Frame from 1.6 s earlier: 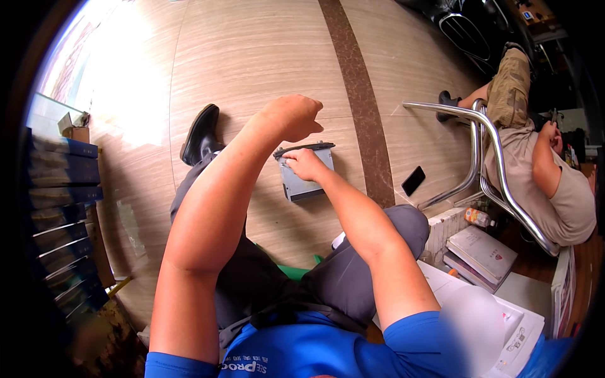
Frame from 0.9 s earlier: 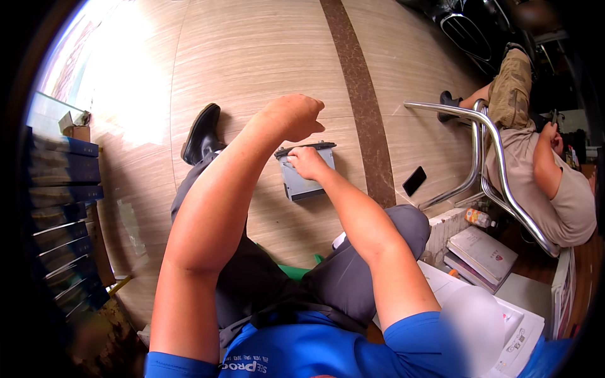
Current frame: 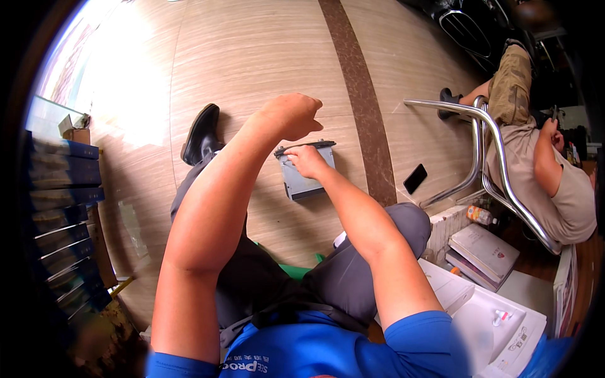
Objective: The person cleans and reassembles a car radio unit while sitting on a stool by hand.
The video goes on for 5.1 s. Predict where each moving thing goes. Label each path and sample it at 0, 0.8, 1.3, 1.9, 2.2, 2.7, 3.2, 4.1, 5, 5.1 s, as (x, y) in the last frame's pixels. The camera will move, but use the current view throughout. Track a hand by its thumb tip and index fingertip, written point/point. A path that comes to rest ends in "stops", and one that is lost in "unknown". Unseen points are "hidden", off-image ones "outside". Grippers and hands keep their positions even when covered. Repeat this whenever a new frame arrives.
silver metal car radio unit: (307, 171) (307, 171) (307, 171) (307, 171) (307, 171) (307, 171) (301, 166) (303, 159) (315, 170) (314, 172)
small green and black screwdriver: hidden hidden hidden (320, 147) (341, 169) hidden hidden hidden hidden hidden
left hand: (315, 127)/(313, 109) (316, 126)/(310, 114) (316, 127)/(313, 108) (311, 122)/(311, 100) (299, 122)/(299, 99) (290, 149)/(280, 131) (286, 186)/(277, 189) (289, 170)/(283, 174) (295, 155)/(280, 162) (294, 156)/(279, 162)
right hand: (289, 156)/(286, 153) (287, 158)/(288, 158) (286, 158)/(292, 159) (326, 143)/(322, 140) (352, 156)/(348, 149) (350, 182)/(348, 181) (324, 191)/(324, 190) (328, 175)/(329, 173) (330, 161)/(341, 161) (330, 161)/(341, 161)

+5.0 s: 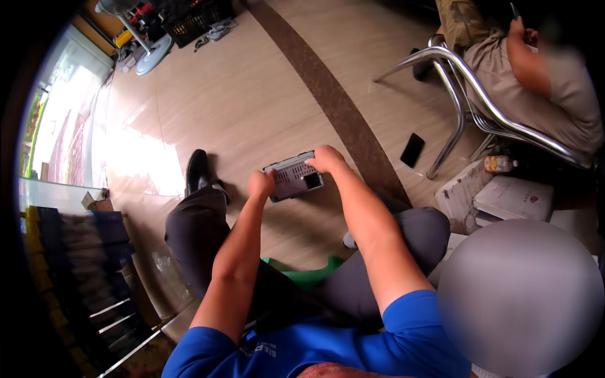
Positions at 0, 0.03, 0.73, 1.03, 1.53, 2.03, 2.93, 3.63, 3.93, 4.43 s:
silver metal car radio unit: (294, 177) (294, 179) (290, 173) (292, 172) (286, 167) (289, 170) (297, 172) stops
small green and black screwdriver: hidden hidden hidden hidden hidden hidden (316, 117) (299, 121) (300, 112) (296, 111)
left hand: (273, 170)/(264, 180) (273, 170)/(264, 180) (272, 168)/(255, 165) (270, 168)/(258, 164) (264, 162)/(255, 158) (268, 166)/(253, 159) (304, 121)/(308, 113) (288, 120)/(284, 133) (286, 105)/(291, 117) (282, 104)/(291, 118)
right hand: (306, 163)/(318, 159) (306, 163)/(319, 160) (319, 154)/(324, 163) (335, 174)/(339, 175) (334, 186)/(336, 185) (333, 183)/(332, 182) (306, 119)/(303, 106) (287, 126)/(289, 116) (288, 112)/(287, 105) (286, 110)/(285, 106)

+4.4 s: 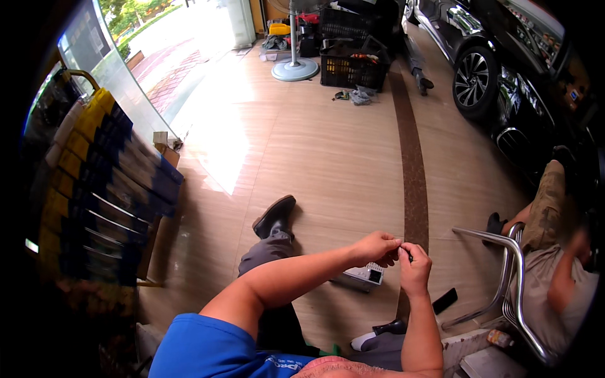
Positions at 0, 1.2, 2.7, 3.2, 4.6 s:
left hand: (400, 239)/(398, 252) (392, 229)/(391, 239) (391, 208)/(386, 201) (394, 217)/(390, 207) (393, 226)/(390, 213)
right hand: (402, 250)/(403, 246) (395, 240)/(397, 237) (390, 260)/(392, 258) (385, 258)/(386, 257) (387, 258)/(386, 258)

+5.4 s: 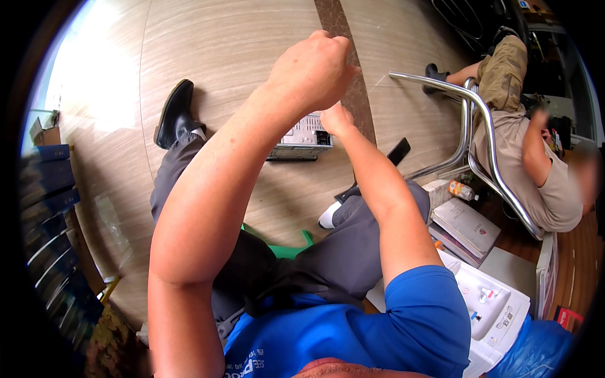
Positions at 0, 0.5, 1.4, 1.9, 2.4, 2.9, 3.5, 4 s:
left hand: (352, 66)/(336, 56) (349, 71)/(340, 51) (348, 76)/(333, 61) (344, 82)/(336, 60) stops

